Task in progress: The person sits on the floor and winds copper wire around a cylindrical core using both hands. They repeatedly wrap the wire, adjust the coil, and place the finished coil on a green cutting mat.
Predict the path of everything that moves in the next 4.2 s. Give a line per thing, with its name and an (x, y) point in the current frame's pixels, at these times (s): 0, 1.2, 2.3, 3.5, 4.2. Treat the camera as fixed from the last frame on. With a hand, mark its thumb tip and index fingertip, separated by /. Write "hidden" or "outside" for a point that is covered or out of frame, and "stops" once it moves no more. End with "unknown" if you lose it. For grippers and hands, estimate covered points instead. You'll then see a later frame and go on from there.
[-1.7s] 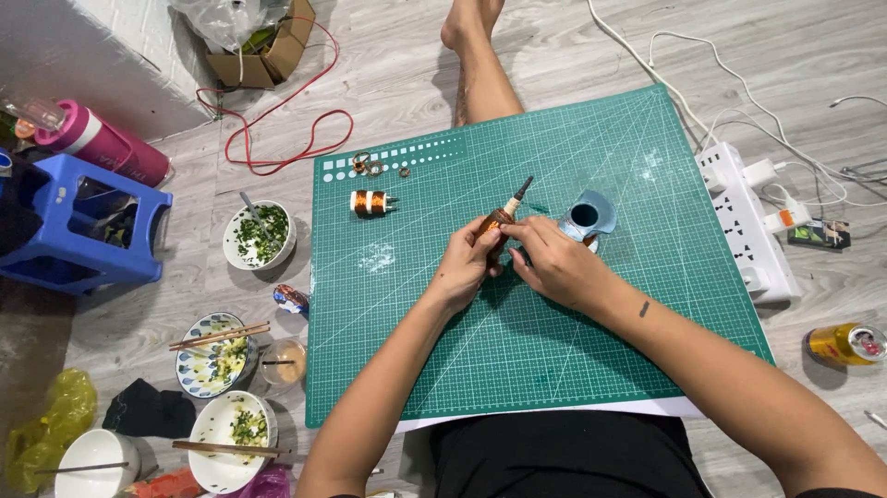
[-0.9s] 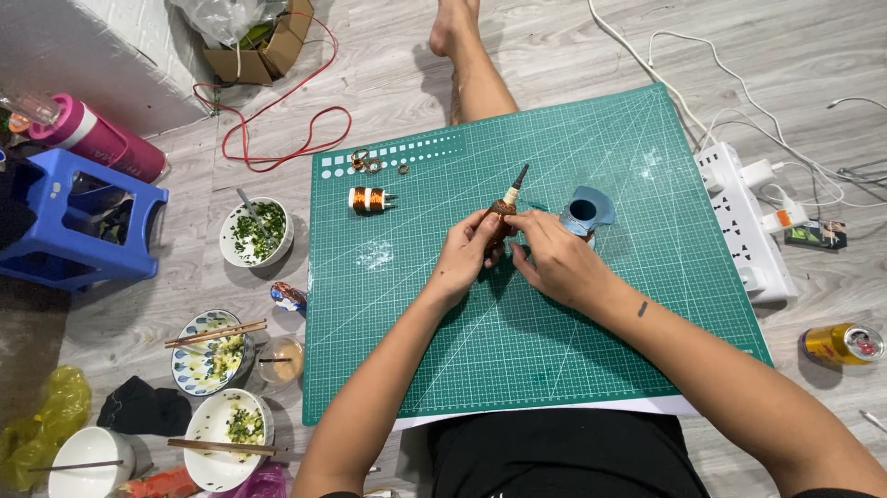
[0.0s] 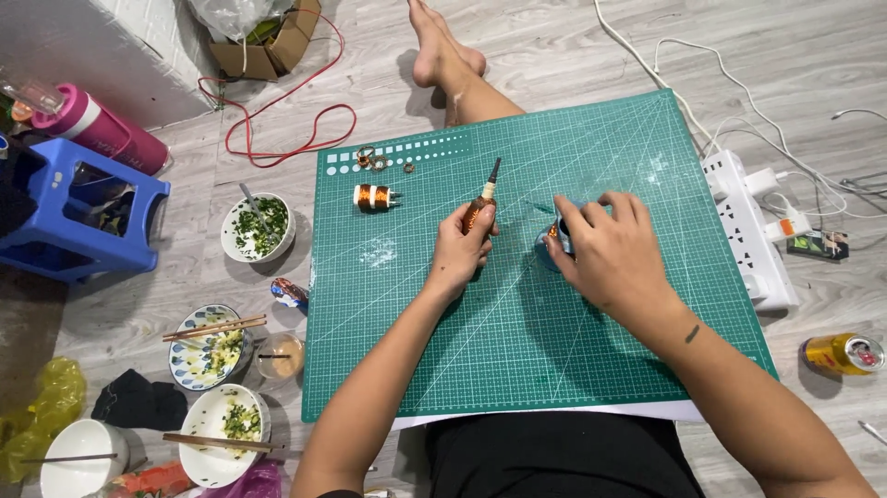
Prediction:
copper-wound motor rotor with shaft: (481, 210) (270, 191) (502, 234) (500, 232) (531, 292)
blue spool of copper wire: (559, 239) (627, 210) (661, 205) stops
left hand: (489, 208)/(494, 218) (257, 178)/(277, 191) (514, 245)/(516, 236) (509, 254)/(498, 224) (529, 310)/(524, 292)
right hand: (551, 234)/(556, 197) (576, 214)/(611, 156) (525, 249)/(528, 245) (533, 262)/(534, 260) (537, 249)/(532, 244)

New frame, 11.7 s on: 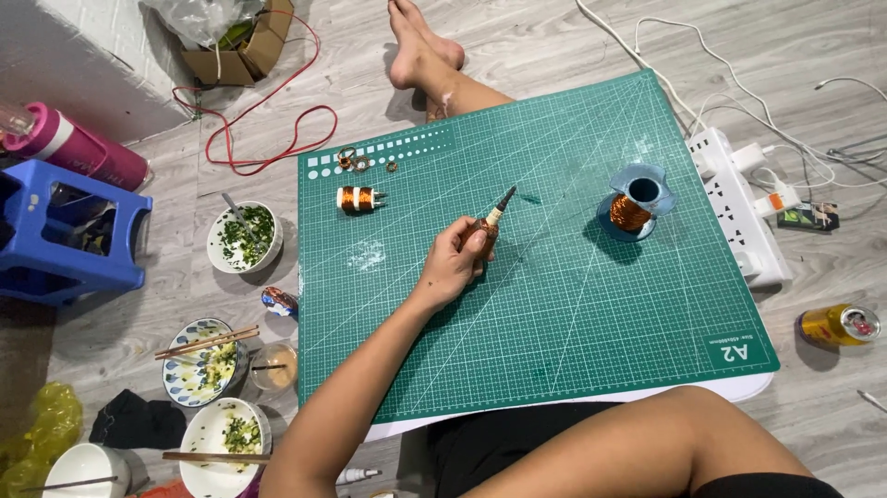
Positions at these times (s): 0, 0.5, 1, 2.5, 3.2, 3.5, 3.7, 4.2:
copper-wound motor rotor with shaft: (486, 228) (483, 227) (474, 226) (200, 192) (461, 216) (473, 231) (481, 236) (482, 235)
blue spool of copper wire: (633, 203) (633, 203) (633, 203) (630, 216) (642, 183) stops
left hand: (482, 229)/(490, 236) (479, 225)/(488, 234) (471, 223)/(480, 232) (178, 188)/(203, 186) (464, 214)/(473, 208) (476, 231)/(486, 220) (488, 239)/(494, 224) (494, 238)/(491, 221)

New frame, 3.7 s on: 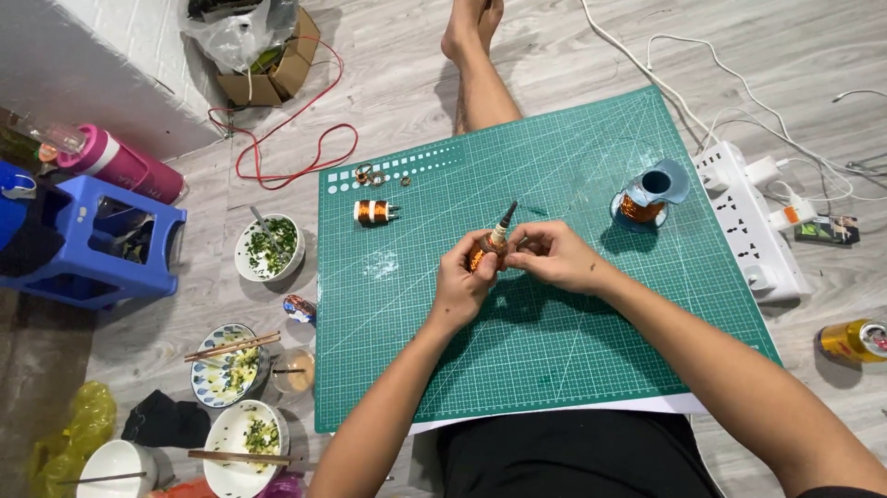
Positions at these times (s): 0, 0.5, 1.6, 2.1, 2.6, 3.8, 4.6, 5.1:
copper-wound motor rotor with shaft: (488, 248) (490, 246) (519, 298) (502, 253) (499, 262) (488, 276) (480, 243) (527, 313)
left hand: (494, 250)/(502, 235) (500, 249)/(498, 232) (525, 320)/(516, 289) (513, 273)/(498, 247) (509, 282)/(492, 247) (498, 296)/(486, 260) (499, 268)/(468, 236) (523, 334)/(514, 297)
right hand: (507, 259)/(509, 257) (524, 243)/(522, 242) (530, 263)/(525, 263) (527, 261)/(523, 260) (525, 261)/(518, 259) (521, 266)/(519, 266) (520, 265)/(515, 263) (526, 249)/(524, 251)

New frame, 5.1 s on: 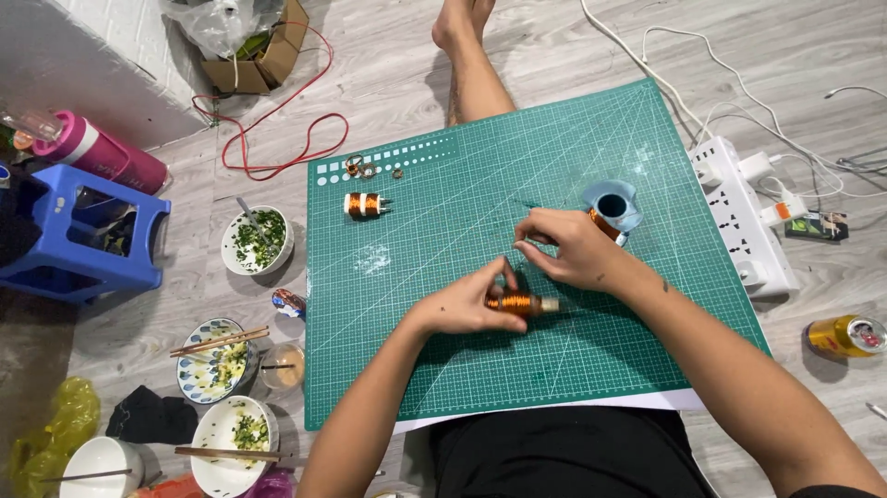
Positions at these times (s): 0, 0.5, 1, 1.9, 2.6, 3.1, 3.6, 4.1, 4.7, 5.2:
copper-wound motor rotor with shaft: (523, 304) (470, 226) (466, 221) (470, 218) (467, 222) (462, 218) (426, 207) (363, 192) (236, 209) (475, 230)
blue spool of copper wire: (607, 214) (607, 214) (607, 214) (607, 214) (607, 214) (607, 214) (581, 231) (588, 253) (621, 180) (623, 179)
left hand: (518, 326)/(510, 289) (483, 238)/(455, 219) (478, 229)/(474, 212) (483, 224)/(481, 217) (480, 227)/(480, 222) (475, 221)/(477, 221) (433, 204)/(442, 219) (366, 190)/(376, 194) (239, 202)/(248, 202) (489, 238)/(486, 225)
right hand: (521, 240)/(520, 241) (512, 251)/(504, 244) (508, 245)/(495, 239) unknown

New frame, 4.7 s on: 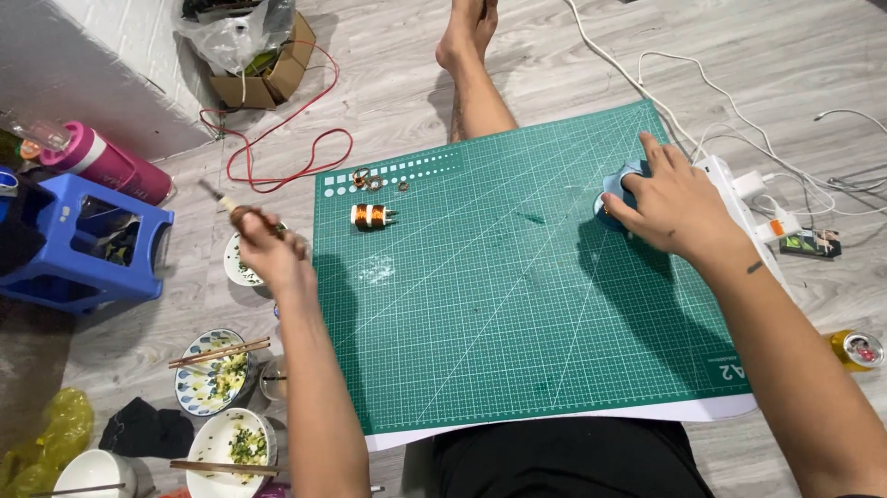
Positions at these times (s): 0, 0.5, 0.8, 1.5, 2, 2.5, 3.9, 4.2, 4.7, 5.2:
copper-wound motor rotor with shaft: (247, 219) (479, 243) (481, 244) (496, 276) (519, 306) (492, 245) (504, 295) (518, 320) (493, 255) (507, 290)
left hand: (251, 212)/(259, 212) (492, 250)/(490, 237) (497, 257)/(495, 241) (506, 301)/(495, 267) (517, 329)/(511, 297) (499, 259)/(500, 246) (517, 316)/(510, 300) (523, 344)/(516, 315) (488, 274)/(487, 245) (488, 298)/(496, 263)
right hand: (608, 197)/(633, 190) (503, 263)/(502, 251) (508, 260)/(502, 259) (522, 275)/(516, 276) (529, 265)/(529, 264) (519, 270)/(514, 268) (526, 279)/(529, 271) (521, 277)/(526, 272) (519, 283)/(521, 281) (526, 269)/(527, 269)

